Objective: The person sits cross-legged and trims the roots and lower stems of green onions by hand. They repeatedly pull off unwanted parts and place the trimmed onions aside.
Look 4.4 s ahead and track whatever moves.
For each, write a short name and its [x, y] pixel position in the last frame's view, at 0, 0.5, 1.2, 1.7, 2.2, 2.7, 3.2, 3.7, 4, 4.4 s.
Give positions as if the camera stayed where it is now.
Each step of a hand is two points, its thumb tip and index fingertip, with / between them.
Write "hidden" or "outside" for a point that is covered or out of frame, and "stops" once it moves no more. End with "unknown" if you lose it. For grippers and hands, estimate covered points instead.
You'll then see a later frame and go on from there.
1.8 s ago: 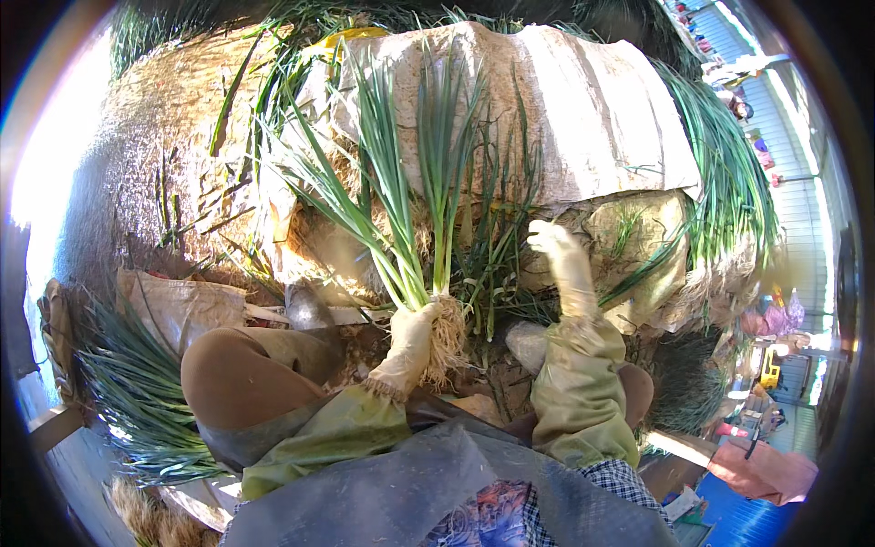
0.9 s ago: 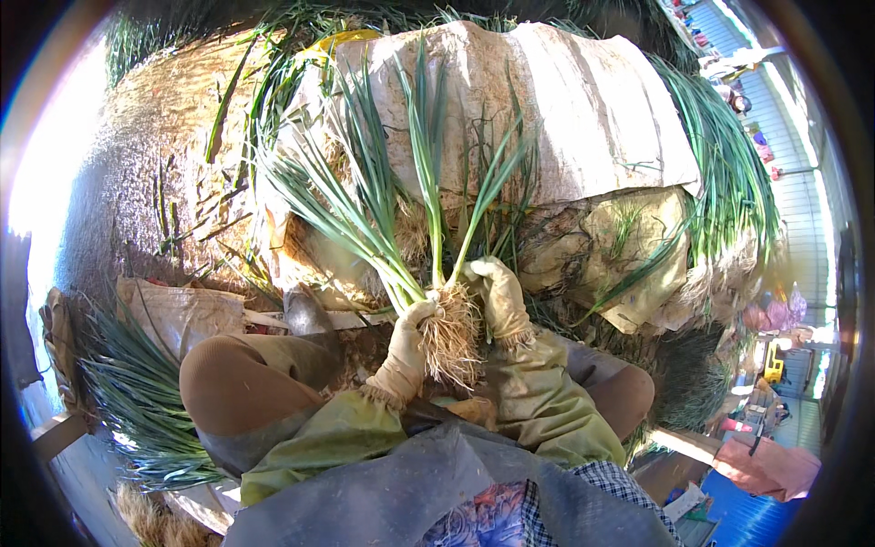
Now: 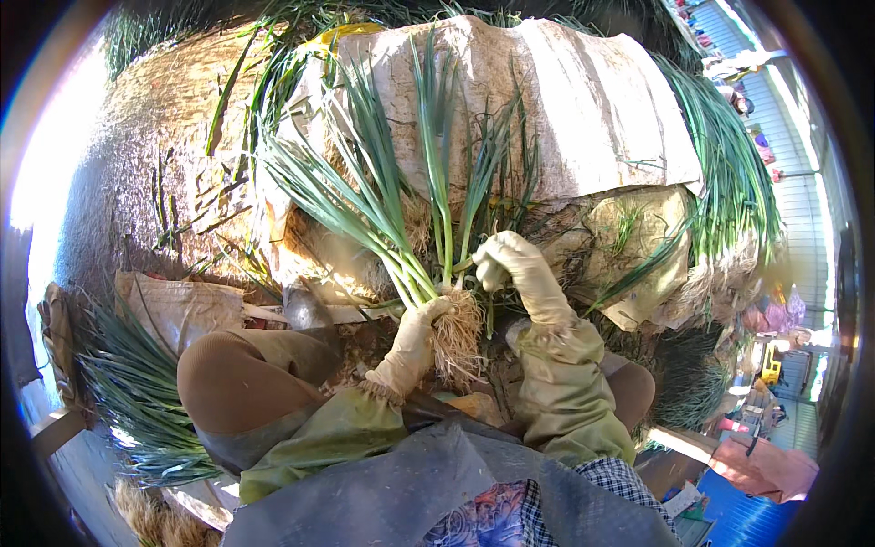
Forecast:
bunch of green onions: [410, 249] [410, 251] [413, 251] [413, 245] [408, 245] [413, 249] [413, 247] [414, 249] [411, 248] [397, 277]
left hand: [443, 303]/[450, 292] [438, 303]/[440, 295] [451, 312]/[456, 306] [444, 304]/[452, 295] [449, 302]/[458, 300] [453, 306]/[458, 302] [456, 309]/[463, 308] [454, 312]/[464, 305] [429, 299]/[458, 272] [408, 328]/[433, 291]
right hand: [487, 249]/[479, 257] [460, 286]/[463, 279] [455, 257]/[447, 258] [486, 261]/[464, 261] [485, 255]/[465, 255] [487, 259]/[473, 257] [497, 247]/[494, 238] [469, 269]/[454, 268] [470, 311]/[447, 320] [522, 306]/[515, 303]

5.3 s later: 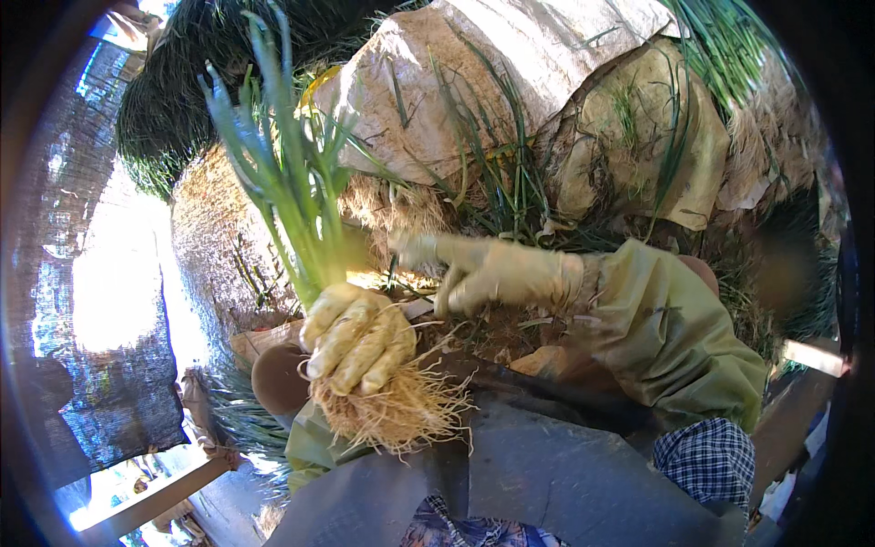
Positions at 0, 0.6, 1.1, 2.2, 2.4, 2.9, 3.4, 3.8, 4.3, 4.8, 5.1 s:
bunch of green onions: [317, 260] [195, 354] [253, 495] hidden hidden hidden hidden hidden hidden hidden hidden
white woven sack: [485, 71] [485, 71] [485, 71] [485, 71] [485, 71] [485, 71] [452, 76] [459, 61] [484, 61] [457, 61] [390, 48]
loose onion leaf scraps: [506, 178] [506, 178] [506, 178] [506, 178] [506, 178] [484, 165] [498, 237] [525, 231] [612, 241] [612, 241] hidden
left hand: [296, 331]/[303, 343] [221, 362]/[223, 332] [277, 489]/[276, 477] [296, 447]/[292, 455] [232, 408]/[228, 404] [363, 193]/[344, 167] [368, 176]/[349, 156] [345, 155]/[344, 162] [351, 165]/[332, 165] [332, 141]/[337, 145] [347, 107]/[364, 110]
right hand: [451, 307]/[404, 254] [511, 170]/[497, 185] [506, 237]/[506, 243] [525, 177]/[536, 157] [528, 141]/[551, 127] [492, 182]/[512, 143] [499, 252]/[508, 226] [552, 222]/[555, 217] [692, 160]/[696, 159] [559, 32]/[566, 39] [392, 127]/[401, 119]

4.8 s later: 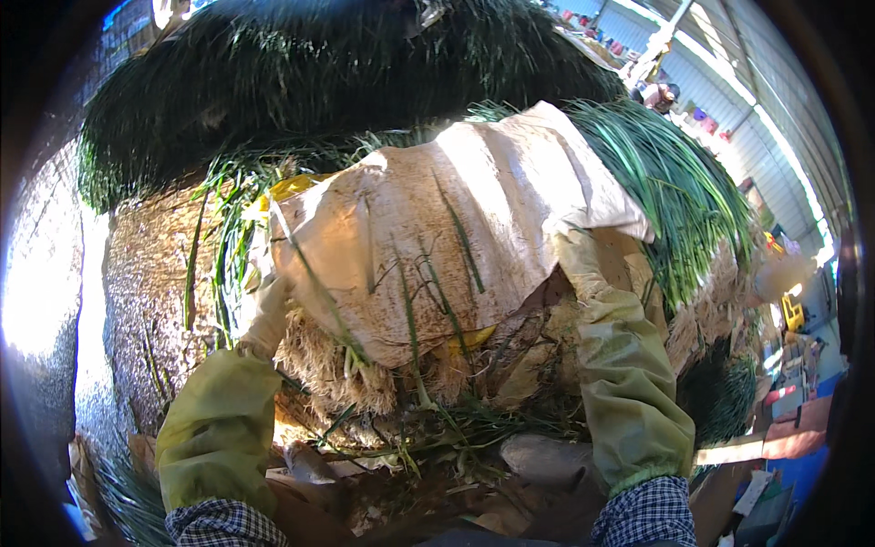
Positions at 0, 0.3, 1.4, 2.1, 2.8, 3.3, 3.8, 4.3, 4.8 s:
white woven sack: [444, 232] [393, 202] [184, 319] [214, 341] stops
yellow sack: [472, 339] [472, 339] [487, 242] [488, 243] [489, 242] [498, 229] [513, 208] stops
bunch of green onions: hidden hidden [309, 299] [311, 281] [308, 280] [305, 289] [370, 331] stops
bunch of green onions: hidden hidden hidden hidden hidden hidden [467, 278] [449, 266] [414, 401]
left hand: [289, 278]/[293, 282] [328, 257]/[339, 261] [184, 321]/[189, 326] [307, 317]/[283, 313] [295, 330]/[296, 316] [311, 337]/[293, 339] [371, 399]/[381, 377] [394, 449]/[373, 435] [435, 457]/[437, 448]
right hand: [551, 231]/[552, 235] [365, 293]/[374, 285] [442, 328]/[459, 292] [458, 330]/[462, 309] [464, 332]/[463, 309] [492, 255]/[492, 251] [605, 220]/[604, 214] [467, 300]/[475, 298] [439, 455]/[438, 447]

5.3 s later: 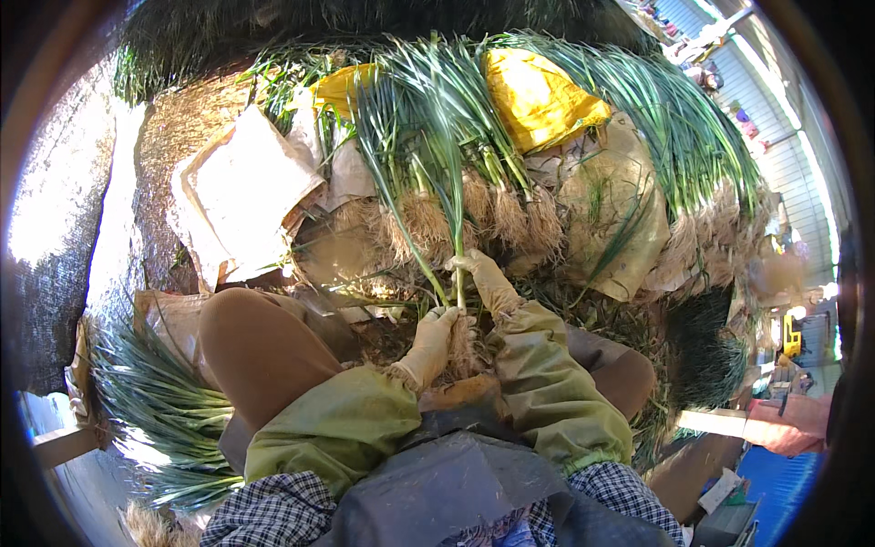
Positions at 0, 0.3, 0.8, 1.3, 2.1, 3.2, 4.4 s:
left hand: [454, 309]/[459, 311] [458, 311]/[468, 314] [448, 301]/[460, 305] [458, 312]/[451, 319] [453, 311]/[465, 318] [447, 312]/[446, 315] [448, 297]/[451, 293]
right hand: [453, 254]/[448, 262] [465, 240]/[449, 244] [481, 336]/[489, 337] [436, 261]/[441, 262] [429, 279]/[420, 294] [458, 273]/[465, 283] [454, 273]/[467, 260]

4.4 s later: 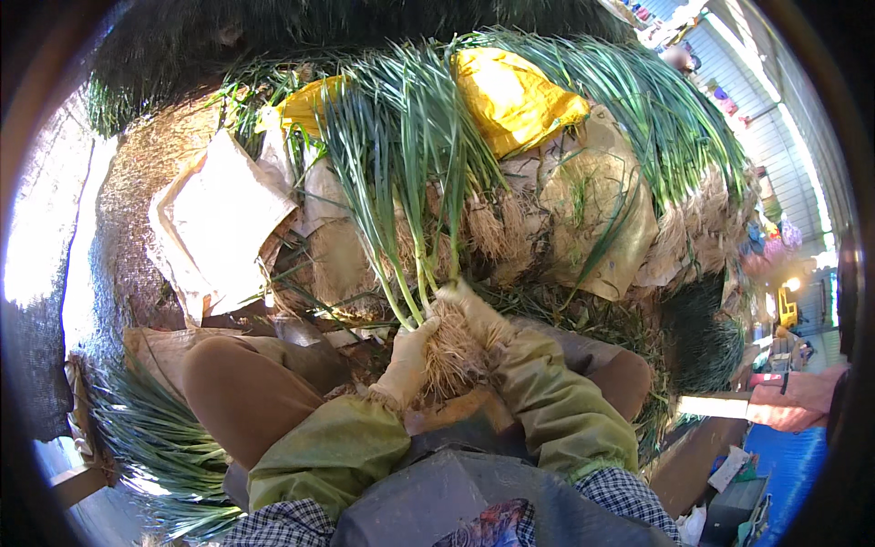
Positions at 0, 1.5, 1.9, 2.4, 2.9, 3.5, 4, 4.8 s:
bunch of green onions: [413, 260] [412, 270] [413, 264] [401, 260] [394, 274] [413, 276] [422, 278] [426, 278]
left hand: [432, 317]/[436, 312] [439, 321]/[451, 323] [433, 320]/[447, 318] [440, 313]/[445, 307] [428, 317]/[434, 310] [441, 329]/[444, 330] [451, 330]/[454, 330] [445, 324]/[440, 324]
right hand: [437, 291]/[450, 274] [448, 303]/[441, 301] [446, 311]/[450, 322] [482, 269]/[487, 272] [459, 290]/[462, 287] [461, 274]/[468, 277] [470, 272]/[480, 272] [462, 366]/[474, 365]

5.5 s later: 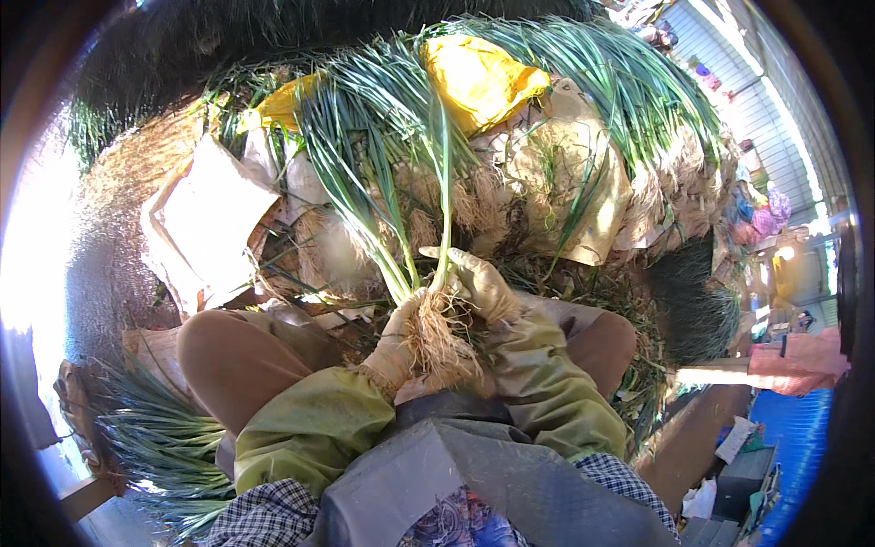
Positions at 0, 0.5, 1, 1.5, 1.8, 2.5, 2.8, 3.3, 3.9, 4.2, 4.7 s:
bunch of green onions: [406, 246] [400, 244] [388, 245] [398, 246] [393, 244] [395, 256] [392, 255] [393, 259] stops
left hand: [418, 292]/[431, 293] [407, 294]/[425, 294] [396, 290]/[398, 295] [416, 305]/[426, 308] [412, 304]/[426, 305] [428, 304]/[433, 302] [412, 299]/[419, 302] [415, 306]/[425, 306] [424, 301]/[431, 301] [417, 295]/[427, 297] [417, 304]/[423, 302]
right hand: [452, 250]/[428, 251] [447, 259]/[422, 265] [447, 257]/[427, 262] [440, 238]/[420, 242] [459, 241]/[442, 255] [435, 295]/[444, 293] [423, 298]/[411, 298] [425, 258]/[430, 257] [405, 256]/[413, 259] [492, 238]/[480, 248] [423, 288]/[421, 285]

